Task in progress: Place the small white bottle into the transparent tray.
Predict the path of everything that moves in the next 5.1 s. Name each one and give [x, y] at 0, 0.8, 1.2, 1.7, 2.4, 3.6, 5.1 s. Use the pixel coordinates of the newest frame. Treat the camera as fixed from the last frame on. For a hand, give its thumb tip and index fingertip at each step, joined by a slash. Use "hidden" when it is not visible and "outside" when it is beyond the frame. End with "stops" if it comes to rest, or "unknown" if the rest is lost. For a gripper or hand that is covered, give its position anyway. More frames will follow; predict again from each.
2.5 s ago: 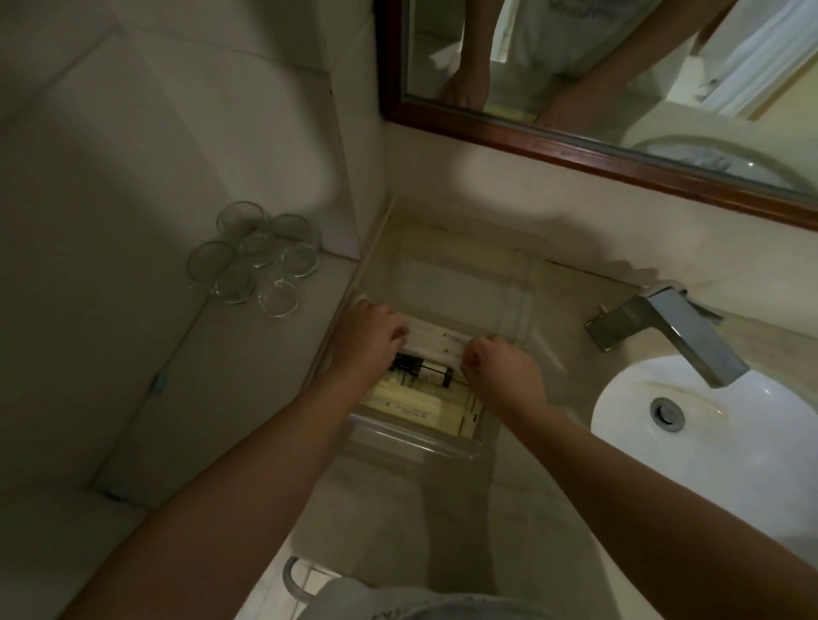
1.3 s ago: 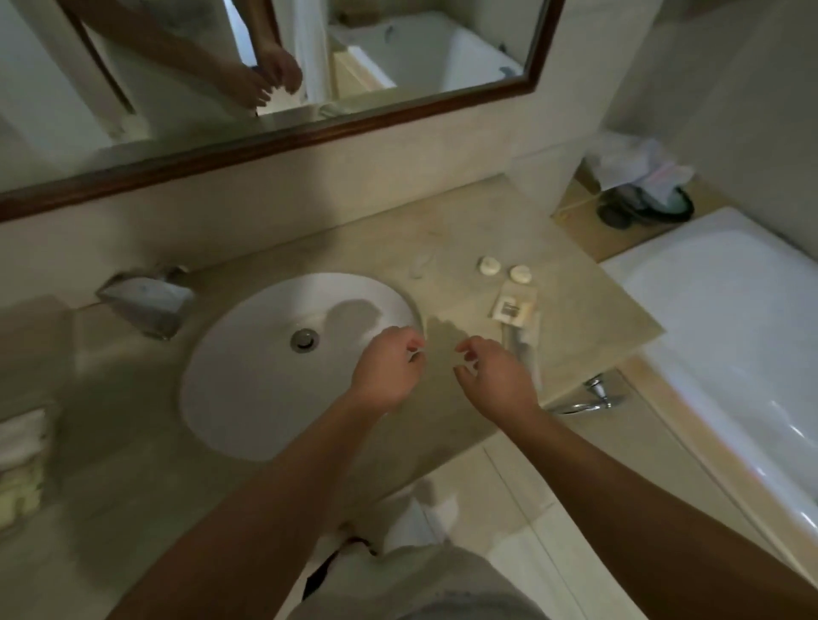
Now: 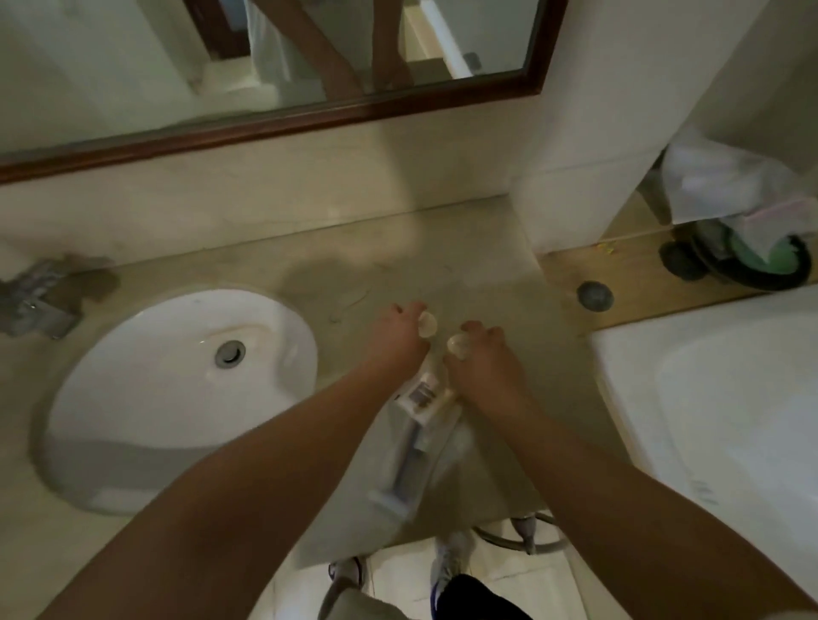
small round white soap: [426, 325] [65, 440] outside outside outside outside hidden
small round white soap: [459, 344] [62, 423] outside outside hidden outside outside
left hand: [428, 342]/[422, 308] [125, 436]/[109, 416] outside outside outside outside outside
right hand: [444, 353]/[463, 330] [99, 423]/[83, 403] outside outside outside outside outside

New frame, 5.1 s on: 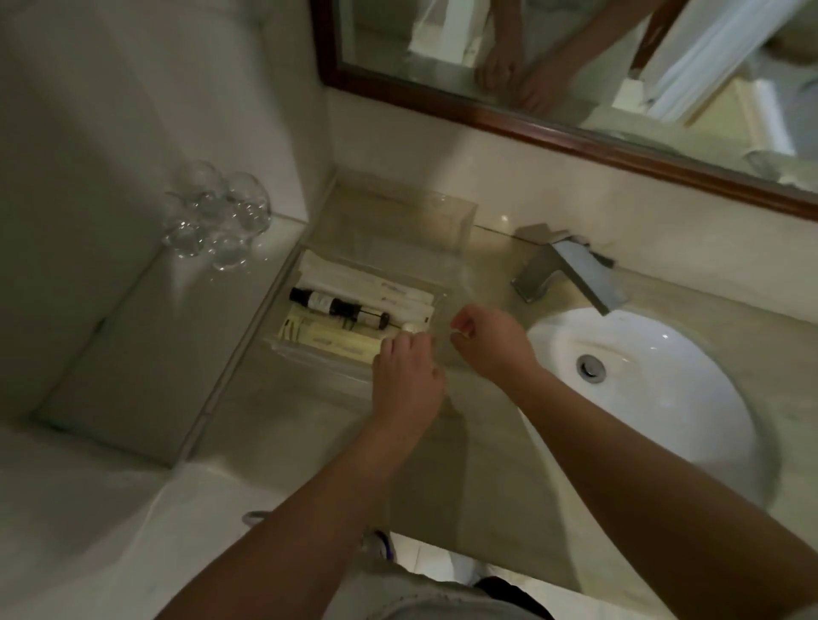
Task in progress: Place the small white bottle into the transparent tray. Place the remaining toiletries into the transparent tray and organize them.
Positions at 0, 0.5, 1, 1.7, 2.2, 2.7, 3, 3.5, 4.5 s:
small cotton swab sachet: hidden outside outside outside [716, 439] [355, 436] [317, 383] [234, 341] [210, 294]
translucent razor packet: hidden outside outside outside [738, 438] [427, 421] [404, 361] [334, 340] [317, 314]
left hand: [437, 365]/[428, 339] [725, 468]/[719, 436] outside outside [667, 436]/[655, 431] [375, 421]/[361, 417] [339, 386]/[331, 382] [269, 353]/[266, 365] [269, 336]/[275, 340]
right hand: [456, 333]/[454, 325] [725, 456]/[721, 447] outside outside [706, 453]/[715, 449] [424, 432]/[433, 416] [399, 374]/[408, 354] [338, 347]/[341, 345] [314, 319]/[323, 313]

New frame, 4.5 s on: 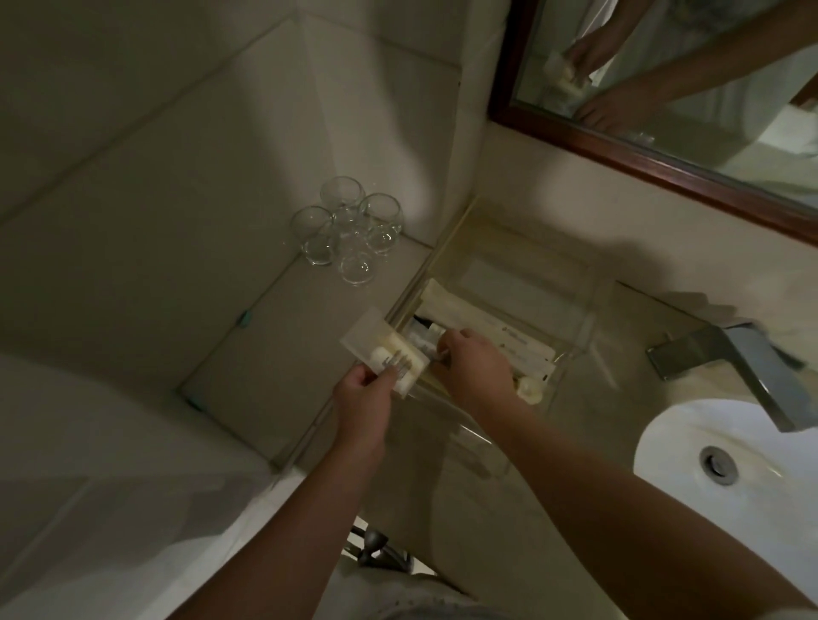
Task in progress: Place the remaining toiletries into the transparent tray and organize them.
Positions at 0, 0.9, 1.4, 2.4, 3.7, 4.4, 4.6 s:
transparent tray: [470, 364] [470, 364] [470, 364] [471, 365] [493, 328] [509, 303] [511, 294]
small cotton swab sachet: [386, 352] [553, 339] [572, 342] [599, 229] stops
translucent razor packet: [446, 358] [462, 356] stops
left hand: [395, 368]/[398, 374] [497, 332]/[501, 321] [518, 349]/[513, 339] [413, 319]/[412, 303] [428, 304]/[422, 286] [452, 291]/[434, 264] [454, 295]/[435, 254]
right hand: [435, 356]/[443, 350] [540, 349]/[547, 346] [529, 369]/[551, 353] [531, 405]/[540, 401] [559, 364]/[561, 365] [534, 332]/[594, 338] [525, 344]/[595, 337]

